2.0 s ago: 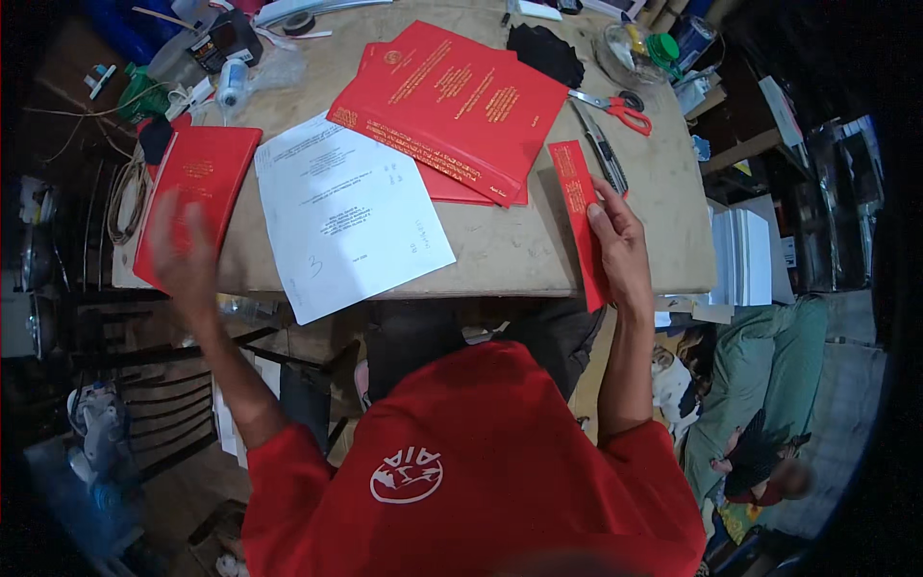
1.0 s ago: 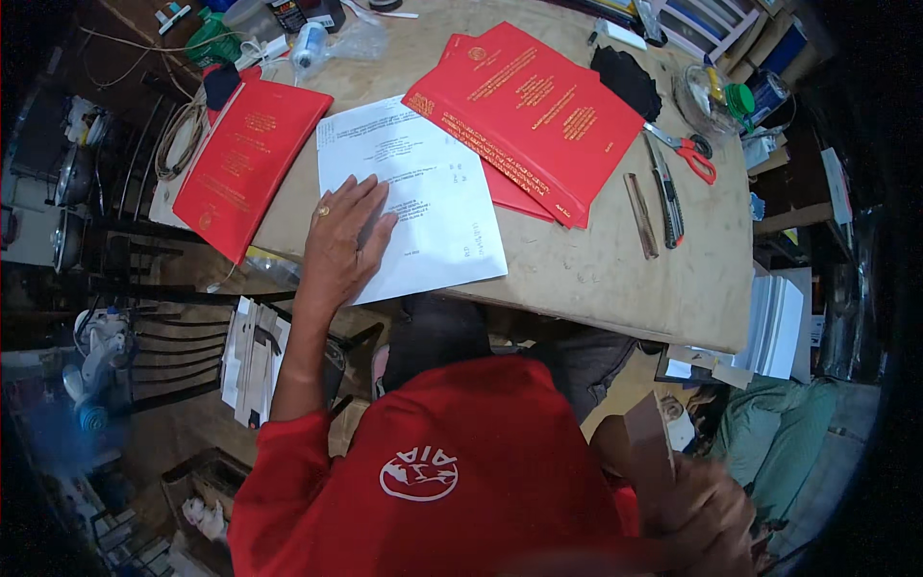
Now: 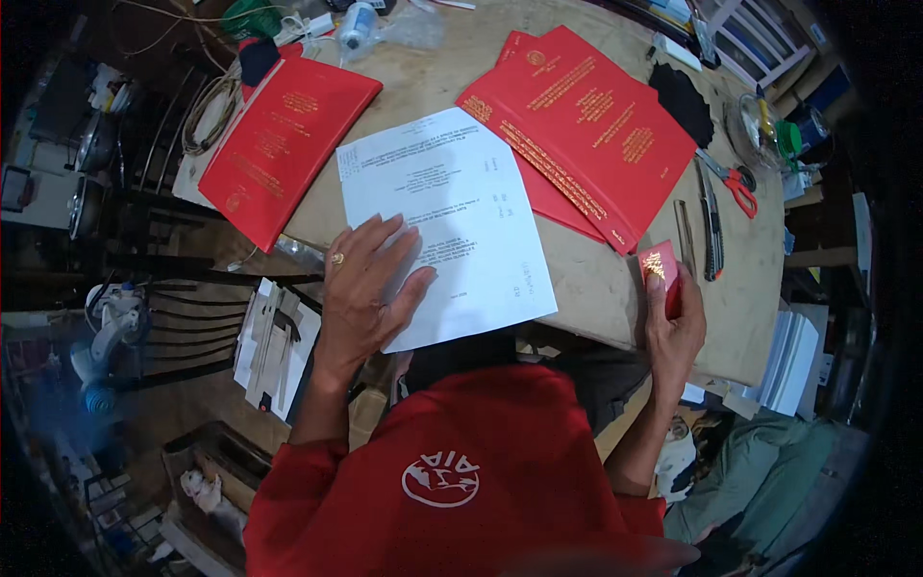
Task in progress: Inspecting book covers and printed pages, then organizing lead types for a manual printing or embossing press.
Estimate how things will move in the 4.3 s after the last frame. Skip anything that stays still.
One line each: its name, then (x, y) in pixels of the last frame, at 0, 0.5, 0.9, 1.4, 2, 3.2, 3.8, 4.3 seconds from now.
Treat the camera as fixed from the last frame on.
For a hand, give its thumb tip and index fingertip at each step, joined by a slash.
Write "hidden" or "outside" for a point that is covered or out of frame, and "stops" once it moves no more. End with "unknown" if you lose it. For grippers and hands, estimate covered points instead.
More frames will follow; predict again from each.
red strip with gold lettering: (662, 278) (661, 234) (652, 229) (652, 230) (653, 231) (664, 231) (642, 293) (678, 265)
red book cover with gold lettering: (581, 134) (581, 134) (581, 134) (581, 134) (581, 134) (581, 134) (571, 138) (550, 143)
left hand: (424, 273)/(410, 235) (353, 259)/(337, 232) (354, 253)/(337, 226) (360, 250)/(337, 223) (364, 249)/(339, 223) (358, 253)/(334, 223) (357, 250)/(330, 223) (374, 254)/(337, 219)
right hand: (652, 283)/(679, 264) (644, 243)/(671, 217) (635, 235)/(668, 211) (636, 233)/(667, 210) (636, 234)/(669, 210) (646, 233)/(668, 209) (629, 253)/(627, 229) (646, 276)/(659, 243)

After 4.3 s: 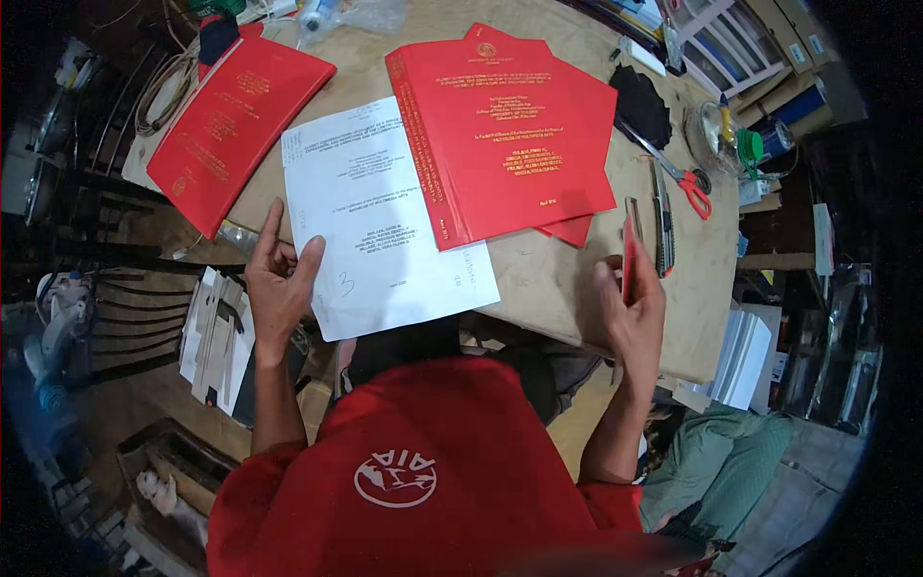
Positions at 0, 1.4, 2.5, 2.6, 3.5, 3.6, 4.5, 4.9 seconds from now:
red strip with gold lettering: (629, 260) (614, 250) (622, 245) (623, 245) (615, 250) (614, 250) (567, 280) (503, 215)
white printed page: (387, 219) (343, 225) (346, 223) (346, 222) (248, 157) (294, 143) (470, 109) (470, 109)
left hand: (317, 241)/(281, 204) (231, 231)/(231, 221) (249, 232)/(275, 241) (251, 232)/(277, 239) (174, 220)/(185, 202) (204, 197)/(218, 178) (516, 317)/(523, 276) (488, 275)/(492, 240)
right hand: (595, 270)/(610, 237) (605, 266)/(639, 230) (612, 258)/(640, 227) (611, 259)/(639, 227) (607, 267)/(638, 232) (606, 267)/(638, 232) (606, 264)/(598, 238) (586, 289)/(580, 261)

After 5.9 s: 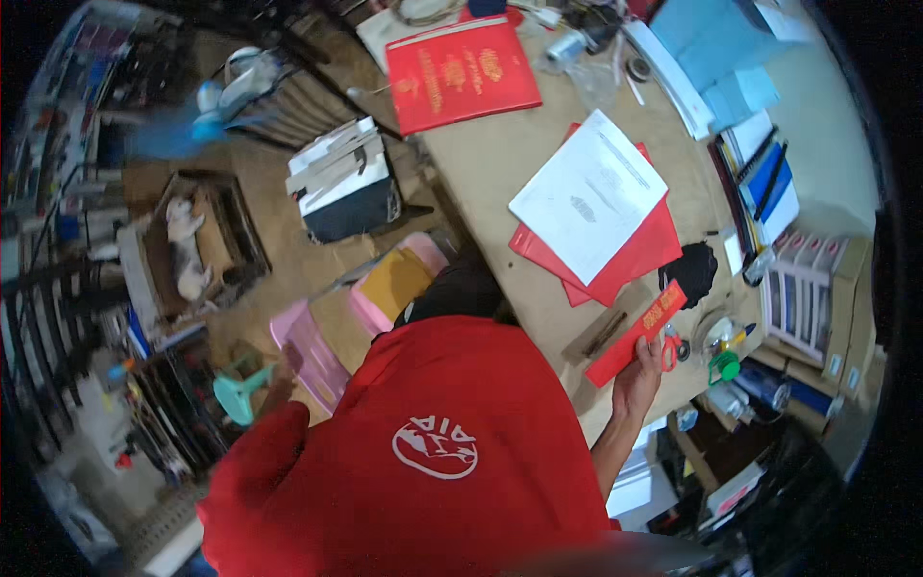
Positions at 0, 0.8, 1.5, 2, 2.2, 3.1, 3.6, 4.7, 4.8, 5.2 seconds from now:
red strip with gold lettering: (636, 333) (533, 342) (393, 286) (438, 295) (446, 314) (409, 311) (438, 304) (273, 312) (277, 304) (226, 329)
pink chair with tan seat pad: (368, 310) (343, 367) (300, 357) (298, 326) (321, 319) (401, 310) (376, 321) (314, 354) stops
left hand: (278, 345)/(267, 350) (286, 365)/(287, 370) (262, 314)/(266, 326) (287, 261)/(281, 263) (341, 251)/(329, 244) (306, 305)/(292, 286) (317, 257)/(309, 247) (345, 410)/(353, 407) (327, 420)/(338, 421) (313, 429)/(330, 431)
right hand: (645, 336)/(648, 316) (579, 312)/(575, 283) (435, 254)/(437, 244) (474, 265)/(477, 262) (483, 283)/(487, 280) (451, 273)/(461, 279) (468, 253)/(474, 255) (278, 273)/(294, 263) (284, 263)/(300, 255) (301, 254)/(314, 243)

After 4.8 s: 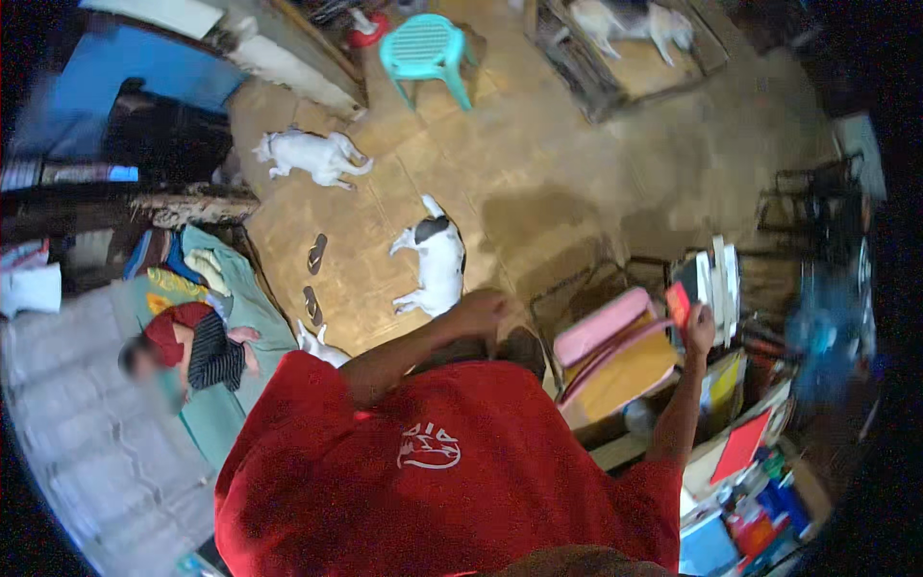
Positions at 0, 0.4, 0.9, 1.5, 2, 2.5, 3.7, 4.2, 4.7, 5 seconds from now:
red strip with gold lettering: (679, 306) (641, 170) (565, 36) outside outside stops
left hand: (516, 318)/(502, 316) (470, 260)/(462, 276) (450, 111)/(452, 134) (388, 22)/(392, 36) outside/(406, 8) outside/(405, 4) outside outside unknown
right hand: (697, 303)/(695, 314) (691, 308)/(694, 321) (572, 38)/(578, 45) outside outside outside outside stops

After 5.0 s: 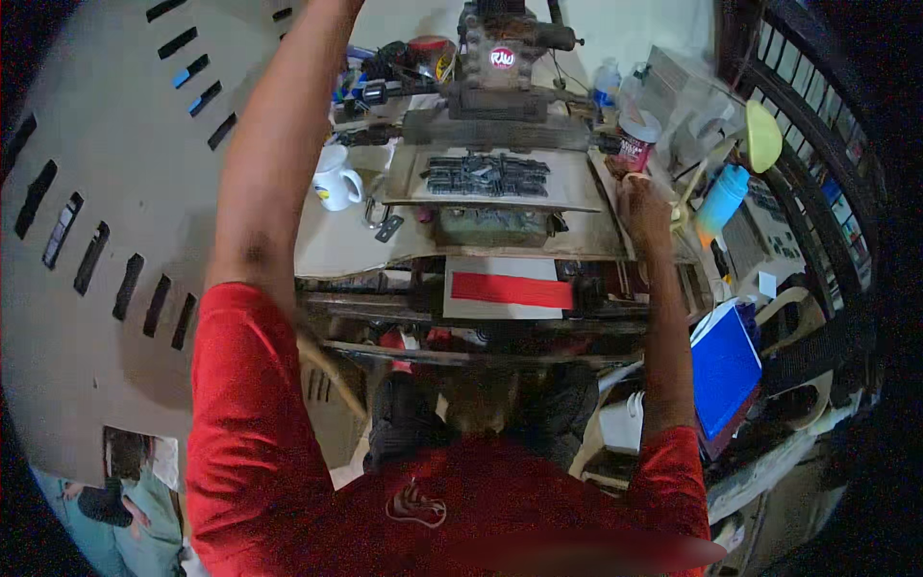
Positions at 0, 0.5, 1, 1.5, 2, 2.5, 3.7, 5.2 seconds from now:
yellow gooseneck desk lamp: (674, 211) (674, 211) (674, 211) (674, 211) (674, 211) (662, 209) (653, 220) (661, 228)
long pale gray strip: (607, 195) (607, 195) (607, 195) (607, 195) hidden hidden (620, 181) (624, 200)
left hand: outside outside (366, 195)/(362, 172) (477, 221)/(489, 200) (636, 212)/(646, 183) (645, 146)/(627, 114) (668, 102)/(661, 88) (684, 99)/(673, 101)
right hand: (629, 191)/(635, 175) (632, 180)/(631, 173) (712, 204)/(707, 200) (645, 207)/(643, 199) (620, 152)/(621, 135) (623, 155)/(623, 143) (680, 198)/(679, 195) (774, 143)/(764, 133)

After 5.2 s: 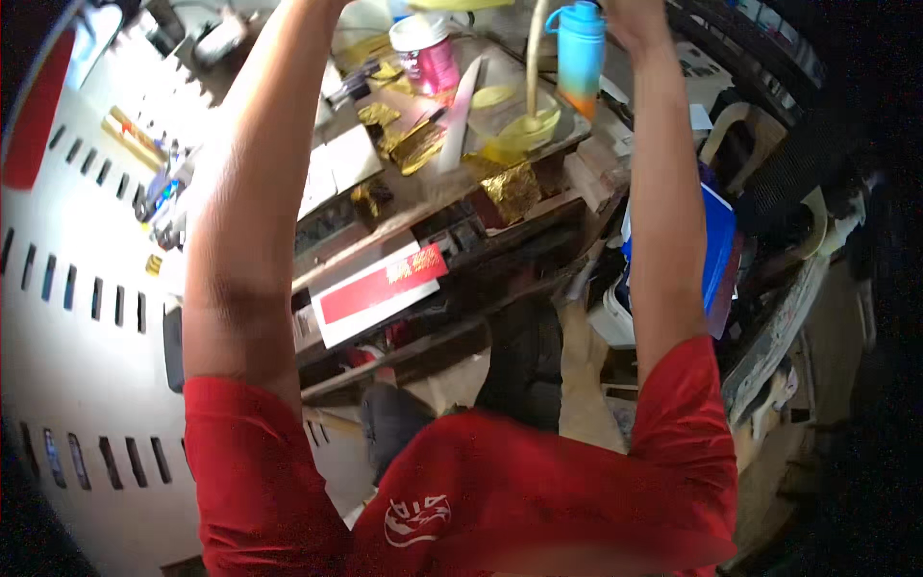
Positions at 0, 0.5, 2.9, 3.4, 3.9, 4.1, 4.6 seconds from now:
off-white power cord: hidden hidden hidden hidden (572, 241) (576, 252) (530, 298)
left hand: outside outside (375, 398)/(394, 342) (416, 421)/(424, 383) (480, 361)/(480, 336) (518, 293)/(527, 301) (571, 305)/(575, 296)
right hand: outside outside (612, 370)/(629, 351) (571, 281)/(571, 274) (573, 260)/(561, 246) (603, 258)/(592, 240) (560, 287)/(572, 268)

